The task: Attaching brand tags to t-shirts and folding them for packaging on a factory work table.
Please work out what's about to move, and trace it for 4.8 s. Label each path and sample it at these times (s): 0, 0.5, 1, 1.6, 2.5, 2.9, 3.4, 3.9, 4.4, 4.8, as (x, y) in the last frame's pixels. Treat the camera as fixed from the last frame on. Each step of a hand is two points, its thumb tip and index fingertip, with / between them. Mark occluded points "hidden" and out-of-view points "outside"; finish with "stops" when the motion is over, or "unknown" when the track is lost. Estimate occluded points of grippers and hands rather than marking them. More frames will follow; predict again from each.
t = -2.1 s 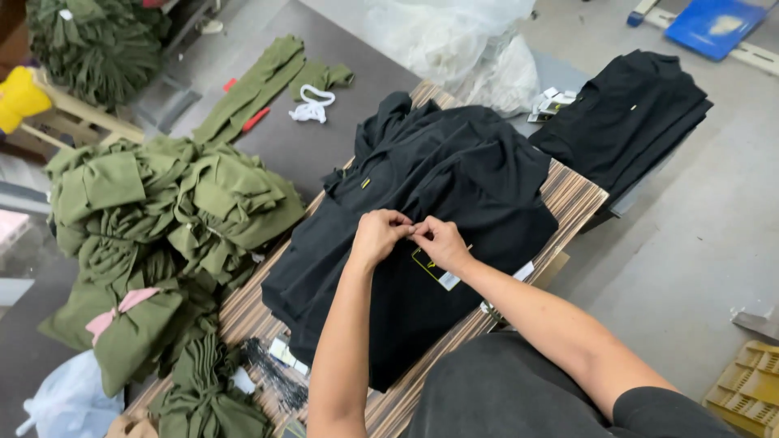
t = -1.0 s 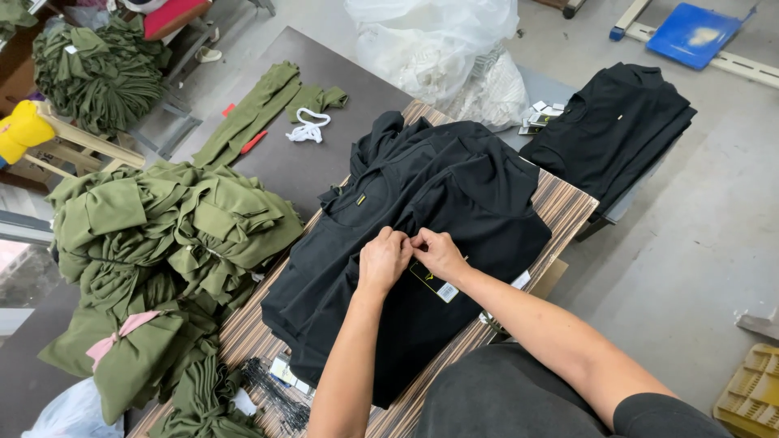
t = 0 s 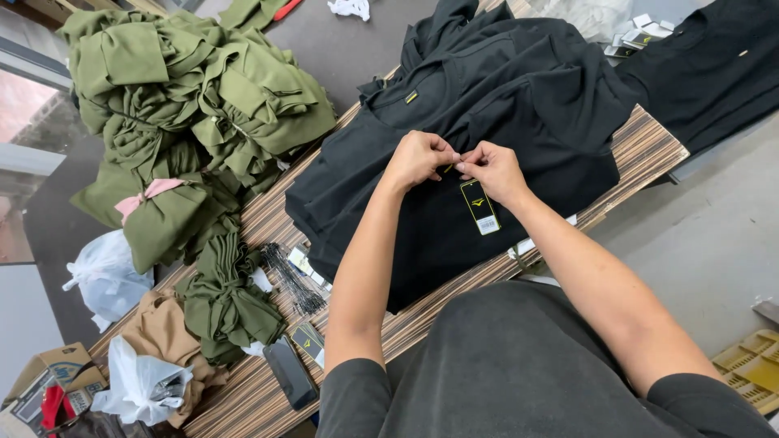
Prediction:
black t-shirt: (475, 207) (475, 208) (475, 210) (470, 204) (471, 205) (473, 200) (471, 196) (465, 204) (479, 206) (612, 166)
left hand: (455, 157)/(452, 158) (454, 156)/(453, 160) (456, 162)/(454, 166) (389, 177)/(387, 171) (399, 301)/(398, 301) (397, 300)/(386, 307) (492, 215)/(479, 227) (468, 239)/(448, 245) (394, 314)/(404, 319) unknown
right hand: (456, 167)/(462, 164) (456, 169)/(461, 165) (458, 170)/(461, 167) (511, 159)/(524, 146) (599, 170)/(616, 172) (604, 158)/(610, 168) (596, 161)/(599, 165) (588, 164)/(590, 164) (605, 173)/(597, 169) outside

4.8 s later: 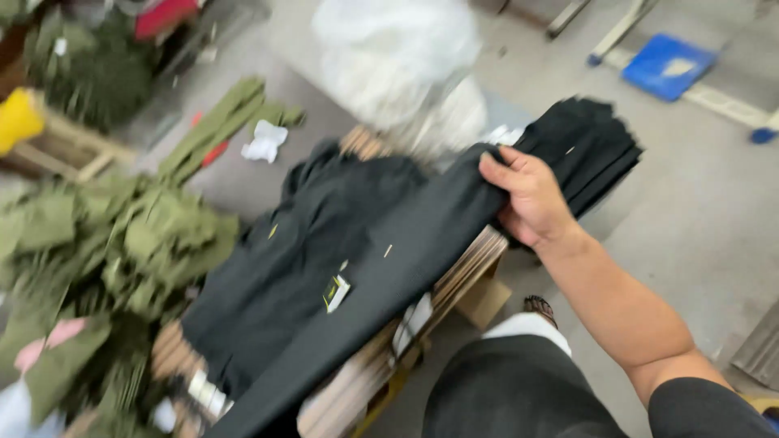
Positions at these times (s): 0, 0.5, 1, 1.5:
black t-shirt: (365, 292) (608, 177) (588, 90) (578, 125)
right hand: (480, 160)/(475, 162) outside outside (669, 73)/(696, 81)

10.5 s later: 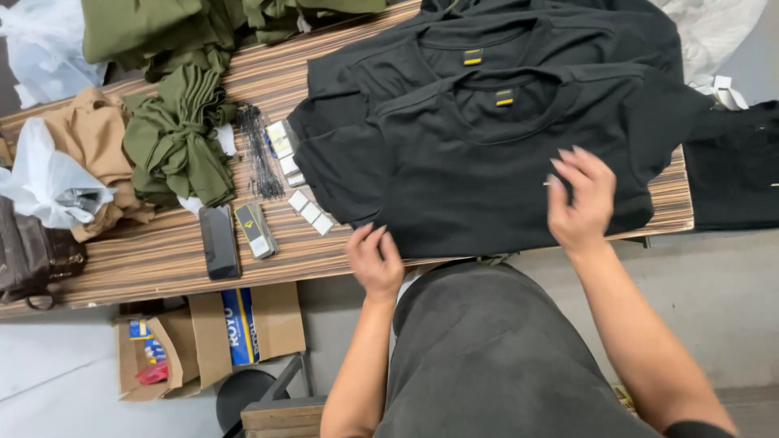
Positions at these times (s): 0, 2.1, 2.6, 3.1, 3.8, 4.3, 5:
black and yellow brand tag: (254, 230) hidden hidden hidden (438, 231) (425, 238) (428, 247)
strip of white labels: (310, 213) (433, 247) (452, 258) (451, 249) (439, 276) hidden hidden
right hand: (553, 176)/(555, 164) (419, 224)/(407, 227) (437, 239)/(428, 242) (444, 220)/(427, 230) (427, 221)/(432, 183) (414, 224)/(409, 204) (414, 229)/(416, 216)

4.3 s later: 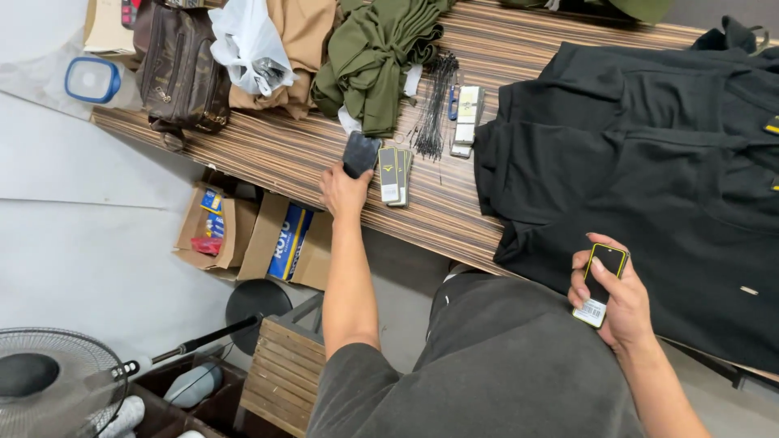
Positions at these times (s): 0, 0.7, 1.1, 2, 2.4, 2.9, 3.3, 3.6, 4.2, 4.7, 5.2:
black and yellow brand tag: (600, 283) (601, 294) (593, 281) (594, 299) (619, 303) (667, 339) (691, 357) (654, 358) (729, 362) (735, 375) (728, 384)
thin black tag string: hidden hidden hidden hidden hidden hidden hidden (696, 266) (689, 358) (669, 362) (648, 365)
left hand: (371, 171)/(340, 165) (361, 121)/(355, 119) (549, 289)/(553, 281) (363, 171)/(335, 157) (460, 209)/(460, 202) (617, 322)/(616, 325) (651, 308)/(656, 310) (701, 261)/(690, 252) outside/(766, 319) outside outside
right hand: (593, 263)/(592, 239) (590, 268)/(595, 256) (583, 249)/(575, 244) (588, 266)/(574, 266) (614, 267)/(600, 269) (668, 302)/(650, 298) (729, 327)/(707, 303) (670, 339)/(641, 316) (746, 346)/(731, 319) (763, 356)/(729, 340) (751, 364)/(721, 347)

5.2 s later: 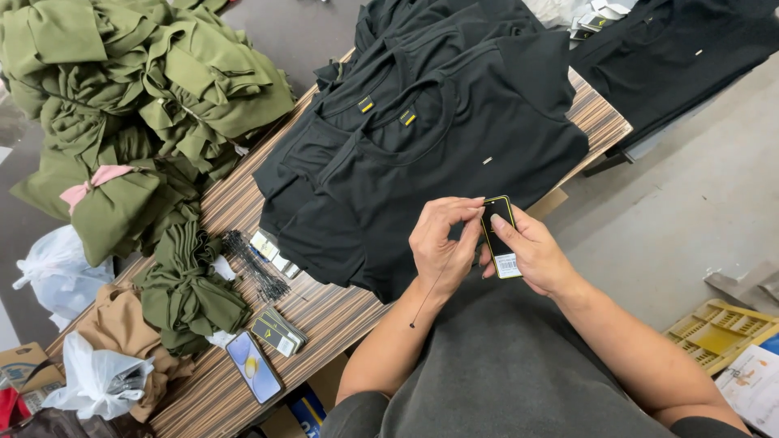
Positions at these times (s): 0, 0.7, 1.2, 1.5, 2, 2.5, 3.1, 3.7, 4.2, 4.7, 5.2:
black and yellow brand tag: (503, 236) (514, 231) (523, 216) (531, 201) (535, 189) (536, 188) (539, 190) (537, 192) (538, 193) (533, 193) (546, 206)
strip of white labels: hidden hidden hidden hidden hidden hidden hidden (541, 172) (541, 182) (538, 177) (540, 152)
thin black tag string: (426, 298) (450, 302) (491, 285) (518, 272) (528, 261) (523, 262) (545, 267) hidden hidden hidden (438, 227)
left hand: (482, 208)/(477, 211) (495, 203)/(492, 207) (508, 192)/(508, 192) (515, 175)/(520, 178) (519, 163)/(522, 165) (517, 163)/(519, 164) (527, 170)/(531, 170) (518, 168)/(522, 170) (519, 169)/(516, 178) (511, 178)/(499, 181) (515, 193)/(499, 196)
right hand: (492, 215)/(477, 222) (504, 208)/(489, 222) (512, 197)/(497, 206) (523, 179)/(508, 195) (523, 169)/(513, 191) (523, 170)/(513, 191) (524, 174)/(516, 191) (527, 181)/(517, 185) (523, 193)/(518, 188) (536, 179)/(518, 182) (550, 144)/(578, 111)

